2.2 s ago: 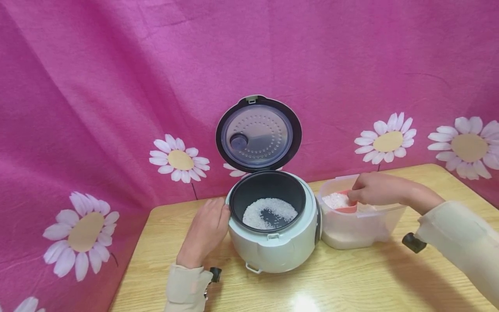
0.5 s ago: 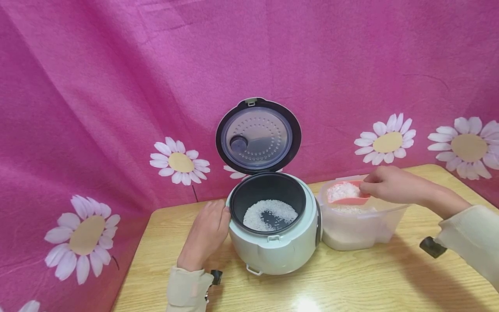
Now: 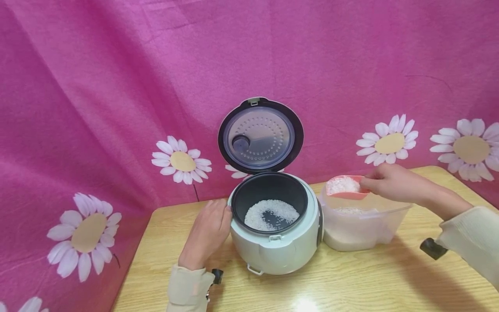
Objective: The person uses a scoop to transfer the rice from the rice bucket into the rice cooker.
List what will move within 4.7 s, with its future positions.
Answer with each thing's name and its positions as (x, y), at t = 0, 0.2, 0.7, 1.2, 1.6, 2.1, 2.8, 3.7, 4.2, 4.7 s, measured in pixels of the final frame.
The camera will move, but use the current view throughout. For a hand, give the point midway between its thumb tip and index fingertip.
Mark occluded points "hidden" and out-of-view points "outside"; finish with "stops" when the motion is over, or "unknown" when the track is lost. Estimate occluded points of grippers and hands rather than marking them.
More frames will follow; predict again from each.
pink plastic rice scoop: (349, 187) (344, 186) (323, 184) (300, 185) (291, 187) (286, 182) (290, 176) (336, 173) (358, 183) (358, 196)
right hand: (359, 187) (354, 187) (340, 187) (319, 188) (310, 187) (302, 185) (309, 181) (354, 179) (377, 185) (373, 195)

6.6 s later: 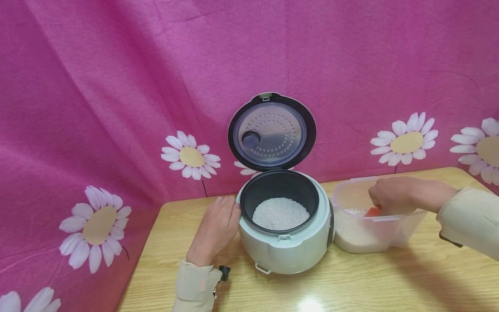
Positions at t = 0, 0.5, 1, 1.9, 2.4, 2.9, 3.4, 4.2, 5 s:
pink plastic rice scoop: (373, 212) (365, 212) (354, 212) stops
right hand: (377, 208) (371, 209) (364, 210) stops

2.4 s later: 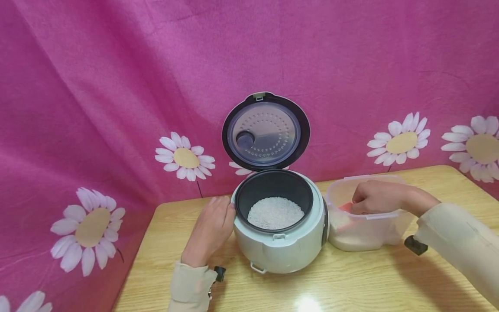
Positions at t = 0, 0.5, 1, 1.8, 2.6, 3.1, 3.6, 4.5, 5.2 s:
pink plastic rice scoop: (346, 209) (346, 209) (346, 209) (346, 209) (347, 209) (347, 208) (348, 208) (350, 204) (352, 199)
right hand: (357, 208) (358, 208) (358, 209) (357, 209) (358, 209) (357, 210) (359, 207) (360, 204) (369, 196)

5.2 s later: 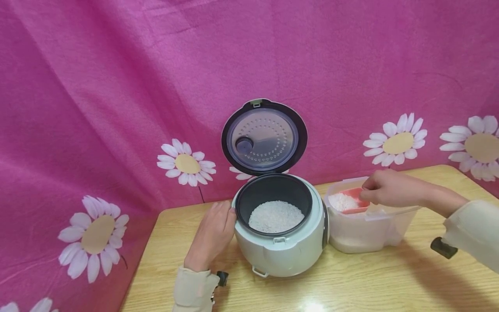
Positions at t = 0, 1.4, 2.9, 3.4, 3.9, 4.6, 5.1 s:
pink plastic rice scoop: (350, 201) (362, 190) (298, 181) (298, 180) (293, 180) (297, 174) (298, 176)
right hand: (367, 198) (382, 190) (314, 183) (314, 180) (311, 183) (317, 179) (315, 182)

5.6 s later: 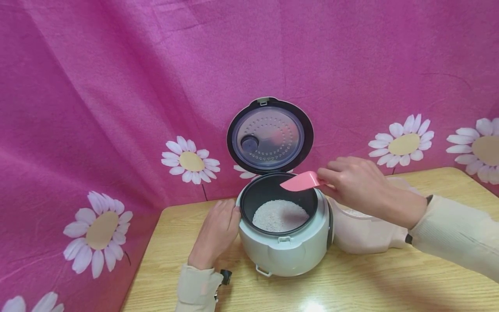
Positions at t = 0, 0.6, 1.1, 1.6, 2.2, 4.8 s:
pink plastic rice scoop: (302, 181) (315, 178) (346, 171) (373, 179) (380, 192) hidden
right hand: (320, 182) (334, 181) (368, 176) (396, 182) (397, 190) unknown

